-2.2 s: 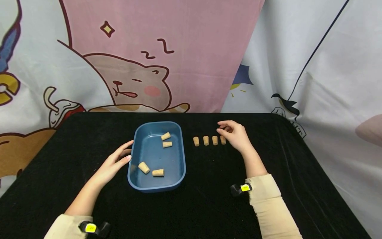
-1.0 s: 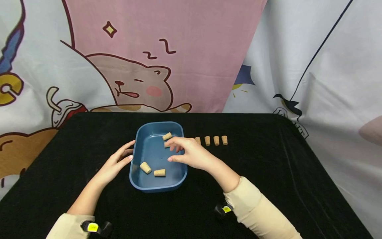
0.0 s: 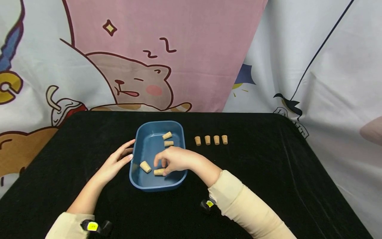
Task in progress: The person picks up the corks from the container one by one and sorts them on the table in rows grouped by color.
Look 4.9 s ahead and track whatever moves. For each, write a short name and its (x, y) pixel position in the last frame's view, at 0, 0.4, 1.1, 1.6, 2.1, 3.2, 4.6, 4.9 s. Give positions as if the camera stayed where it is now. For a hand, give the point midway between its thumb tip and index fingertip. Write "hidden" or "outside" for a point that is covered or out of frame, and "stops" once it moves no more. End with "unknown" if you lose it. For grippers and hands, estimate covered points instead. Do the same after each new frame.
light tan cork: (159, 172) (159, 172) (157, 164) (161, 155) (176, 149) (197, 142) (201, 155) (200, 155)
right hand: (163, 172) (162, 174) (160, 166) (165, 158) (181, 150) (202, 137) (202, 151) (202, 151)

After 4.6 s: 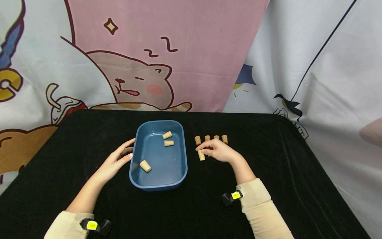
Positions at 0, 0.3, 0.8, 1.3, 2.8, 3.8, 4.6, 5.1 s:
light tan cork: (146, 166) (146, 166) (146, 166) (146, 166) (146, 166) (147, 163) (159, 155) (180, 154)
right hand: (203, 151) (202, 151) (203, 149) (187, 146) (150, 167) (152, 164) (166, 158) (186, 155)

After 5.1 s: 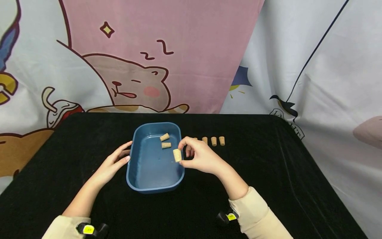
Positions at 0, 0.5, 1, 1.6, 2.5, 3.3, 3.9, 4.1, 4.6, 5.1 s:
light tan cork: (177, 155) (197, 149) (207, 149) (209, 154) (208, 157) stops
right hand: (183, 156) (203, 151) (214, 150) (215, 155) (214, 150) (189, 144) (173, 141) (170, 141) (169, 142) (169, 145)

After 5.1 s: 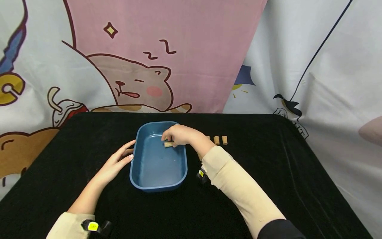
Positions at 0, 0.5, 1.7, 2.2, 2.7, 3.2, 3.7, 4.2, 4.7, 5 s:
light tan cork: (169, 144) (169, 145) (171, 137) (181, 143) (202, 147) (217, 147) (221, 152) stops
right hand: (171, 144) (171, 145) (174, 137) (186, 144) (207, 149) (221, 149) (225, 153) (225, 156) (225, 155) (223, 147)

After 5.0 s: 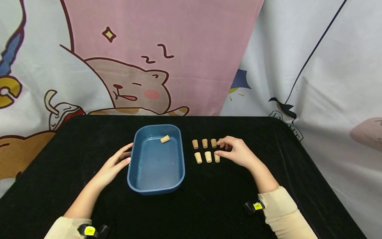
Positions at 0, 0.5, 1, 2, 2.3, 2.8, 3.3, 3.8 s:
right hand: (220, 149) (201, 142) (184, 139) (168, 135) stops

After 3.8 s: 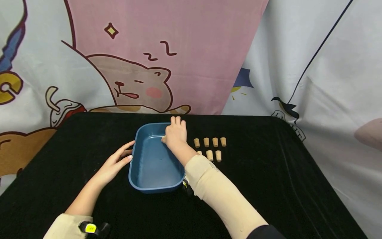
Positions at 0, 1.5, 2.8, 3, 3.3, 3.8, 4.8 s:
light tan cork: (164, 139) (177, 129) (214, 146) (218, 148) (222, 151) (226, 153) (227, 156)
right hand: (170, 136) (182, 131) (220, 148) (224, 150) (228, 152) (232, 154) unknown

